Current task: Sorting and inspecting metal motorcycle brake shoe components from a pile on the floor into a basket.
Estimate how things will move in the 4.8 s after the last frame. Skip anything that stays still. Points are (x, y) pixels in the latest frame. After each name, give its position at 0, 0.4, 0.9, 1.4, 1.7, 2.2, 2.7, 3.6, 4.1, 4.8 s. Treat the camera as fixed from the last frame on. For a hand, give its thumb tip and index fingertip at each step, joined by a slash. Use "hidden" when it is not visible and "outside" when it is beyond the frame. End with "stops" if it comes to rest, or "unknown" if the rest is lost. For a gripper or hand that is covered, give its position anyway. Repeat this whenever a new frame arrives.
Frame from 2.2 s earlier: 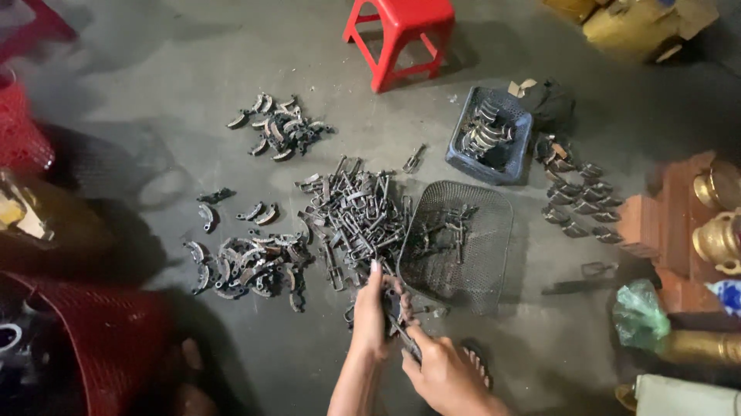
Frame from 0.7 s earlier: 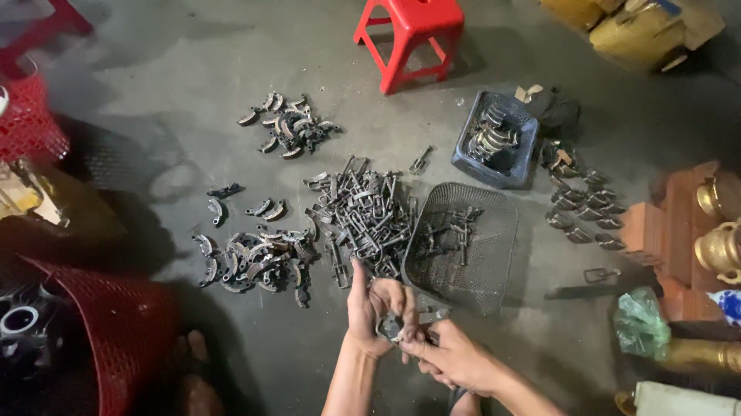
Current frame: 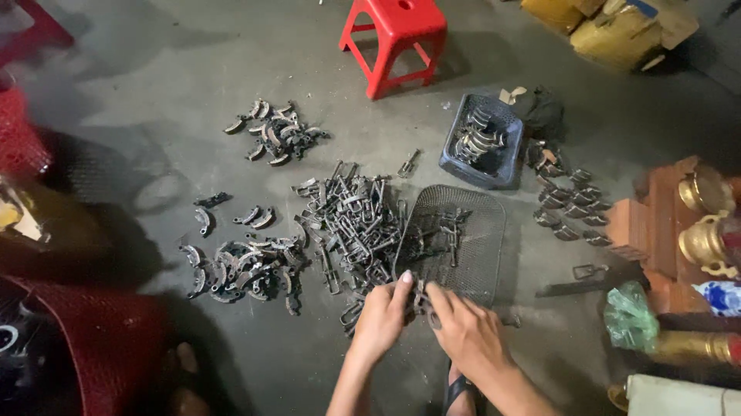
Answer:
curved metal brake shoe: (410, 300) (414, 289) (418, 297) (420, 286) (431, 292) (405, 297) (405, 305) (393, 315) (386, 309) (382, 312)
metal screw clamp: (421, 300) (427, 294) (431, 299) (432, 290) (447, 296) (429, 311) (419, 324) (408, 329) (403, 330) (401, 330)
left hand: (408, 276)/(408, 310) (429, 292)/(415, 312) (432, 301)/(425, 318) (434, 287)/(435, 305) (441, 300)/(421, 316) (399, 303)/(402, 275) (372, 255)/(429, 278) (369, 265)/(390, 290) (352, 275)/(380, 295) (339, 280)/(377, 301)
right hand: (437, 313)/(433, 288) (445, 306)/(435, 283) (431, 318)/(438, 303) (450, 294)/(446, 280) (457, 296)/(451, 281) (422, 324)/(428, 327) (415, 335)/(416, 315) (408, 337)/(407, 314) (406, 342)/(401, 316) (405, 347)/(400, 321)

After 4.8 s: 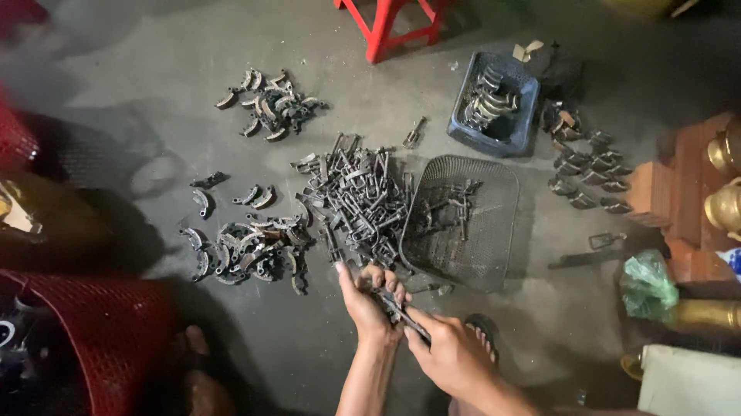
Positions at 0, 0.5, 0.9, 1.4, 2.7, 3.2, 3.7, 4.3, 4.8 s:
curved metal brake shoe: (382, 296) (388, 299) (406, 285) (406, 291) (402, 297) (390, 272) (410, 289) (405, 293) (413, 295)
metal screw clamp: (402, 314) (404, 320) (414, 310) (415, 316) (422, 320) (411, 276) (429, 270) (413, 243) (425, 245)
metal screw clamp tool: hidden hidden hidden hidden hidden (431, 282) (474, 261) (446, 266) (499, 227)
left hand: (336, 264)/(376, 285) (360, 247)/(395, 283) (359, 260)/(409, 257) (365, 260)/(412, 266) (376, 245)/(407, 271) (398, 255)/(403, 275) (413, 269)/(415, 294) (394, 277)/(407, 293) (402, 276)/(413, 295)
right hand: (406, 331)/(401, 305) (409, 336)/(406, 319) (417, 319)/(419, 306) (411, 326)/(408, 307) (421, 327)/(420, 339) (423, 293)/(427, 300) (442, 282)/(467, 258) (439, 285)/(444, 294) (476, 236)/(488, 256)

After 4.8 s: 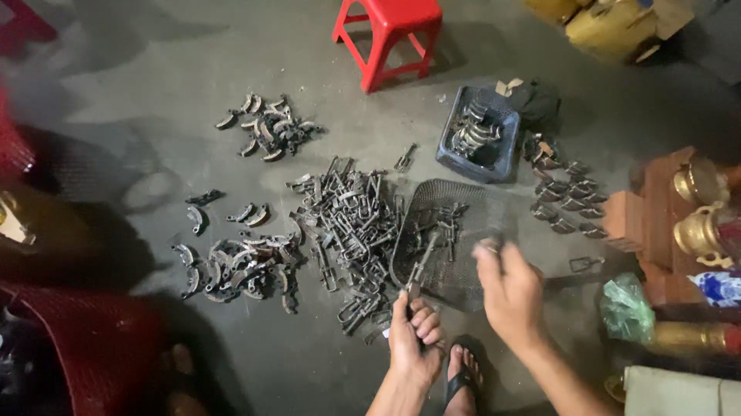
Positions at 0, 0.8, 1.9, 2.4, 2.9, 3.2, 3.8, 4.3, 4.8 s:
curved metal brake shoe: (411, 310) (412, 285) (410, 283) (434, 278) hidden hidden hidden hidden hidden
metal screw clamp tool: (492, 244) (448, 245) hidden hidden (455, 238) (489, 227) (581, 265) (570, 259) (552, 246)
curved metal brake shoe: hidden hidden hidden hidden hidden hidden hidden (429, 248) (378, 284)
left hand: (401, 292)/(411, 310) (406, 280)/(410, 301) (406, 278)/(407, 305) (427, 279)/(429, 313) (338, 282)/(324, 296) (347, 251)/(342, 257) (426, 245)/(433, 223) (428, 277)/(430, 255) (383, 303)/(376, 287)
right hand: (471, 252)/(482, 272) (465, 270)/(477, 274) (484, 256)/(498, 273) (509, 261)/(503, 260) (480, 253)/(482, 261) (522, 244)/(510, 254) (561, 274)/(545, 270) (550, 268)/(535, 268) (530, 255)/(520, 256)

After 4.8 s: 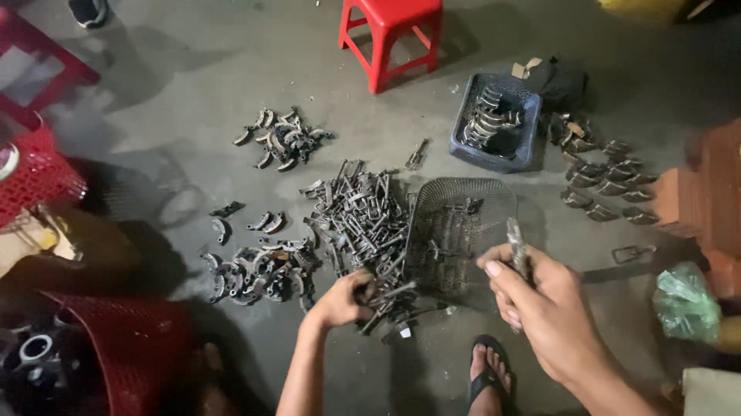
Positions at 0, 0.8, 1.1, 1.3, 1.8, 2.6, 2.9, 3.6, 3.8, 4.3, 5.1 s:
metal screw clamp tool: (519, 257) (495, 266) (487, 265) (481, 262) (467, 269) (467, 266) (443, 271) (423, 280) (442, 290) (438, 290) (438, 303)
curved metal brake shoe: (365, 294) (387, 287) (402, 305) (403, 316) (400, 329) (378, 295) (388, 298) (361, 299) (364, 298) (363, 292) (373, 299)
metal screw clamp: (394, 294) (427, 271) (445, 295) (444, 292) (438, 297) (432, 288) (412, 293) (384, 292) (393, 298) (390, 296) (398, 308)
left hand: (369, 313)/(363, 296) (406, 302)/(400, 280) (419, 294)/(413, 293) (425, 299)/(411, 298) (425, 310)/(412, 307) (419, 296)/(408, 288) (378, 276)/(397, 280) (356, 268)/(375, 276) (361, 269)/(378, 281) (350, 264)/(383, 281) (381, 295)/(382, 296)
right hand: (494, 267)/(486, 268) (481, 264)/(469, 258) (467, 258)/(476, 284) (461, 256)/(472, 282) (452, 263)/(475, 291) (449, 263)/(464, 289) (429, 262)/(440, 281) (404, 282)/(412, 276) (420, 303)/(426, 318) (411, 295)/(413, 289) (416, 311)/(427, 317)

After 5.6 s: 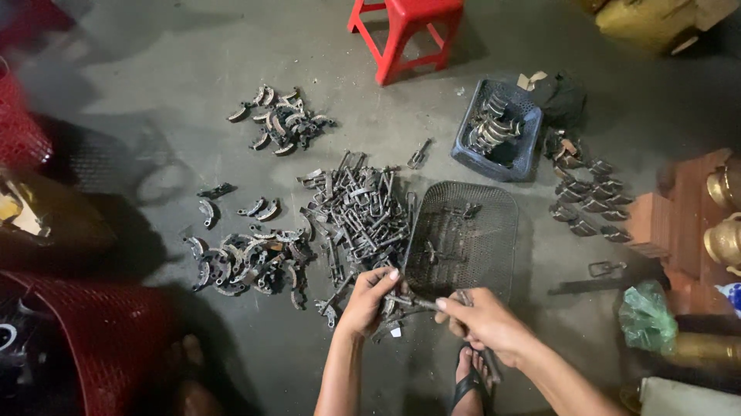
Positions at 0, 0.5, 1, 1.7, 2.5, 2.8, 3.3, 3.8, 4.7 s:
metal screw clamp tool: (470, 312) (460, 305) (461, 308) (465, 302) (455, 328) (449, 324) hidden hidden hidden
curved metal brake shoe: (388, 300) (388, 306) (390, 321) (390, 307) (393, 293) (397, 299) (393, 298) (397, 294) (394, 300)
metal screw clamp: (415, 302) (415, 305) (414, 314) (418, 308) (416, 314) (417, 316) (408, 320) (417, 324) (405, 339)
left hand: (395, 272)/(402, 284) (396, 279)/(399, 285) (402, 293)/(402, 294) (369, 257)/(371, 252) (386, 259)/(406, 268) (380, 251)/(408, 279) (356, 270)/(391, 283) (358, 266)/(392, 272) (352, 264)/(395, 281)
right hand: (441, 302)/(441, 321) (437, 308)/(446, 317) (438, 312)/(447, 315) (442, 304)/(449, 316) (436, 334)/(435, 327) (423, 329)/(434, 328) (412, 333)/(412, 313) (414, 327)/(412, 314) (407, 356)/(404, 329)

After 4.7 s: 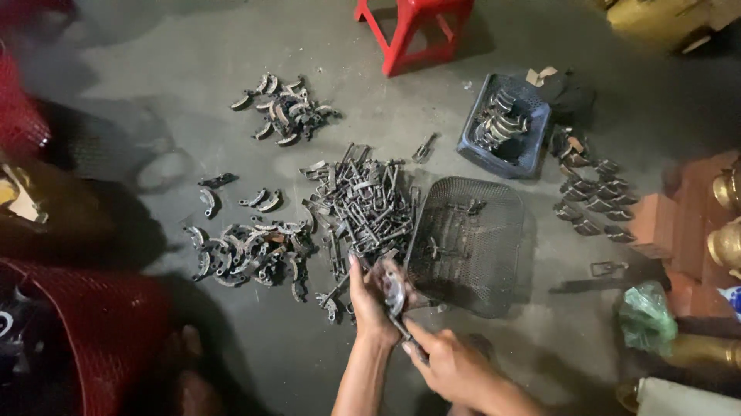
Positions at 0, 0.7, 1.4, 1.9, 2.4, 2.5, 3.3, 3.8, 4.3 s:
metal screw clamp tool: hidden hidden hidden hidden (474, 313) (476, 311) (474, 282) (470, 302) (478, 275)
curved metal brake shoe: (395, 292) (287, 253) hidden hidden hidden hidden hidden hidden hidden
curved metal brake shoe: (433, 247) (433, 247) (435, 249) (421, 273) (402, 280) (407, 278) (422, 304) (412, 295) (393, 287)
metal screw clamp: (452, 253) (452, 253) (452, 252) (440, 281) (442, 293) (441, 288) (451, 283) (436, 295) (427, 286)
left hand: (353, 256)/(396, 273) (293, 264)/(285, 243) (355, 257)/(354, 252) (403, 274)/(397, 248) (415, 270)/(409, 263) (418, 280)/(413, 257) (439, 304)/(444, 268) (406, 255)/(426, 265) (378, 261)/(407, 274)
right hand: (407, 349)/(404, 322) (435, 280)/(443, 256) (449, 259)/(448, 250) (449, 284)/(458, 290) (470, 268)/(457, 298) (474, 256)/(457, 299) (479, 248)/(468, 277) (445, 285)/(468, 280) (458, 260)/(470, 282)

